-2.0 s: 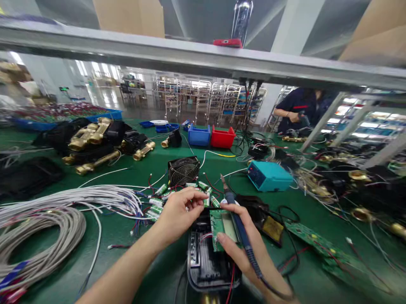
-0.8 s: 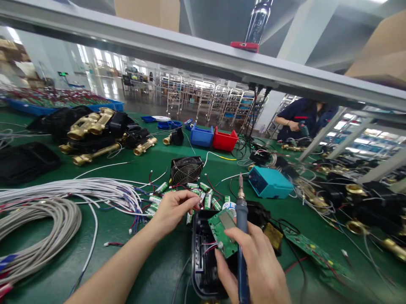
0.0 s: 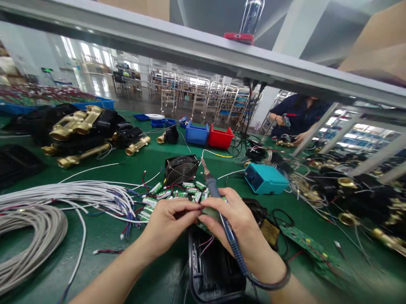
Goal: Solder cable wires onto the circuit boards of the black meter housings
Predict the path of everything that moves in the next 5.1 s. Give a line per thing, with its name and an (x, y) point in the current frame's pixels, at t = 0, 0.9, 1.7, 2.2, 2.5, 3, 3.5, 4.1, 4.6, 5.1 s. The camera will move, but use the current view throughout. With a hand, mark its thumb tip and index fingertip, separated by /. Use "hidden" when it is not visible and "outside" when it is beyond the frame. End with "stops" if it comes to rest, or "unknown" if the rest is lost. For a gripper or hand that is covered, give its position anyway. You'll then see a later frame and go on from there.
blue soldering iron: (223, 218) (225, 220) (268, 225) (271, 248) (268, 249) (267, 249) (265, 250) (267, 248) (260, 227) (191, 218)
white cable with thin wire ends: (136, 221) (138, 220) (133, 222) (130, 218) (132, 218) (131, 218) (131, 219) (129, 220) (127, 221) (120, 224)
left hand: (201, 211)/(206, 213) (203, 212)/(201, 219) (195, 212)/(191, 216) (192, 214)/(187, 217) (192, 215)/(188, 219) (192, 215)/(188, 220) (191, 215)/(188, 220) (191, 216)/(188, 221) (191, 216)/(186, 221) (195, 216)/(187, 222)
right hand: (204, 211)/(199, 204) (210, 213)/(203, 215) (269, 224)/(260, 212) (275, 240)/(258, 233) (268, 242)/(252, 234) (266, 242)/(250, 234) (266, 242)/(251, 236) (267, 241)/(252, 235) (267, 241)/(264, 224) (182, 212)/(176, 215)

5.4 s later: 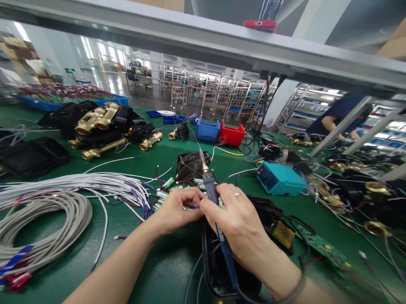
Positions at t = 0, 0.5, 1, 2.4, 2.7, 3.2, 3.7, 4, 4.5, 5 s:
blue soldering iron: (216, 213) (227, 216) (227, 216) (236, 214) (258, 219) (284, 240) (279, 246) (277, 246) (276, 246) (284, 236)
left hand: (206, 211)/(199, 215) (208, 208)/(205, 210) (210, 208)/(208, 210) (202, 212)/(196, 214) stops
right hand: (208, 203)/(203, 207) (213, 206)/(211, 209) (213, 208)/(210, 210) (222, 221)/(219, 209) (239, 212)/(234, 209) (290, 230)/(272, 226) (274, 233)/(259, 230) (273, 235)/(258, 231) (271, 233)/(257, 230) (297, 232)/(278, 222)

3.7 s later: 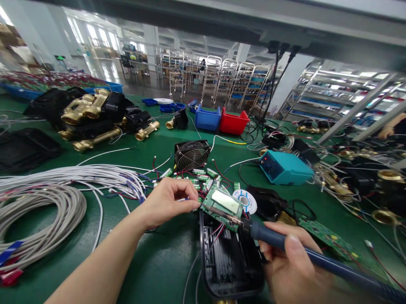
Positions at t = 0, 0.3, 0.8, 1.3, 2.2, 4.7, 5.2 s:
blue soldering iron: (289, 245) (287, 244) (285, 244) (297, 235) (272, 220) hidden hidden
coiled grey cable with red and blue tags: hidden hidden hidden hidden hidden (37, 217) (2, 177)
white cable with thin wire ends: (127, 208) (127, 208) (128, 208) (128, 208) (130, 211) (166, 214) (166, 214)
left hand: (198, 205)/(194, 206) (198, 205)/(194, 207) (198, 205)/(194, 206) (199, 205)/(194, 206) (204, 201)/(199, 206) (7, 228)/(9, 221) outside
right hand: (283, 230)/(265, 226) (282, 232)/(264, 227) (280, 230)/(262, 226) (314, 231)/(289, 218) (255, 217)/(249, 204) unknown

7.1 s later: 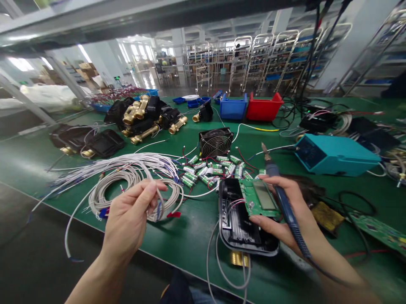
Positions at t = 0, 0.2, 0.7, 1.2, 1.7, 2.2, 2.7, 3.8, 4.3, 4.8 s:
blue soldering iron: (282, 198) (284, 200) (283, 198) (283, 199) (283, 201) (283, 199) (283, 197) (289, 209) (285, 208) (279, 204)
green circuit board with LCD: (259, 198) (261, 199) (260, 199) (261, 200) (260, 199) (260, 200) (261, 198) (260, 190) (256, 191) (255, 191)
coiled grey cable with red and blue tags: (162, 198) (164, 197) (161, 208) (160, 212) (161, 212) (162, 212) (162, 211) (172, 198) stops
left hand: (157, 179)/(164, 183) (154, 189)/(161, 186) (214, 254)/(212, 267) (208, 262)/(220, 245) (213, 235)/(221, 242) (231, 222)/(225, 227) (219, 195)/(219, 190) (253, 199)/(257, 212) (248, 198)/(249, 206) (248, 199)/(246, 210)
right hand: (251, 211)/(263, 182) (251, 211)/(264, 182) (250, 215)/(263, 182) (251, 215)/(263, 183) (251, 214)/(263, 183) (251, 214)/(264, 184) (251, 211)/(264, 183) (261, 200)/(260, 196) (260, 199)/(259, 198) (260, 201)/(258, 204)

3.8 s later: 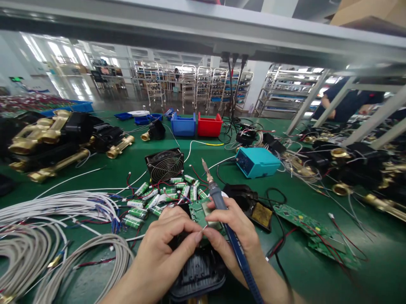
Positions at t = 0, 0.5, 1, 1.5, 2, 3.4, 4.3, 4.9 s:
blue soldering iron: (228, 230) (226, 229) (222, 225) (231, 219) (287, 210) (280, 223) (275, 223) (284, 222)
left hand: (199, 228)/(204, 242) (195, 228)/(196, 238) (195, 229)/(194, 243) (190, 240)/(193, 252) (188, 242)/(191, 256) stops
right hand: (207, 226)/(204, 224) (205, 226)/(204, 226) (206, 227)/(205, 232) (210, 226)/(210, 217) (297, 205)/(276, 195) (282, 207)/(264, 219) (276, 208)/(258, 220) (296, 206)/(272, 213)

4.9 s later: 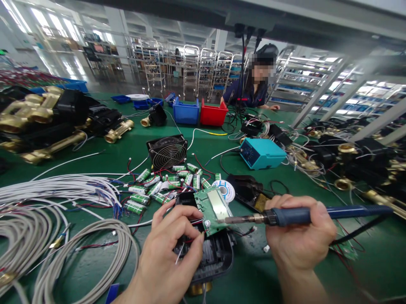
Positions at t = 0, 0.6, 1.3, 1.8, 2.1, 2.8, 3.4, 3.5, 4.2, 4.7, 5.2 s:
blue soldering iron: (301, 215) (237, 207) (239, 206) (238, 206) (233, 219) (234, 217) (272, 207) (284, 207) (289, 215) (286, 214) (269, 201)
coiled grey cable with red and blue tags: (89, 258) (85, 262) (84, 261) (80, 267) (80, 267) (85, 263) (89, 260) (89, 259) (93, 257) (93, 258) (89, 261)
left hand: (193, 229)/(196, 245) (194, 228)/(197, 244) (186, 227)/(185, 247) (202, 231)/(205, 248) (199, 228)/(206, 243) unknown
right hand: (317, 200)/(287, 206) (216, 220)/(218, 191) (217, 219)/(221, 192) (217, 217)/(220, 193) (215, 239)/(212, 227) (217, 229)/(217, 233) (266, 204)/(258, 186) (291, 202)/(273, 191) (293, 198)/(271, 209) (290, 198)/(269, 209) (264, 200)/(261, 184)

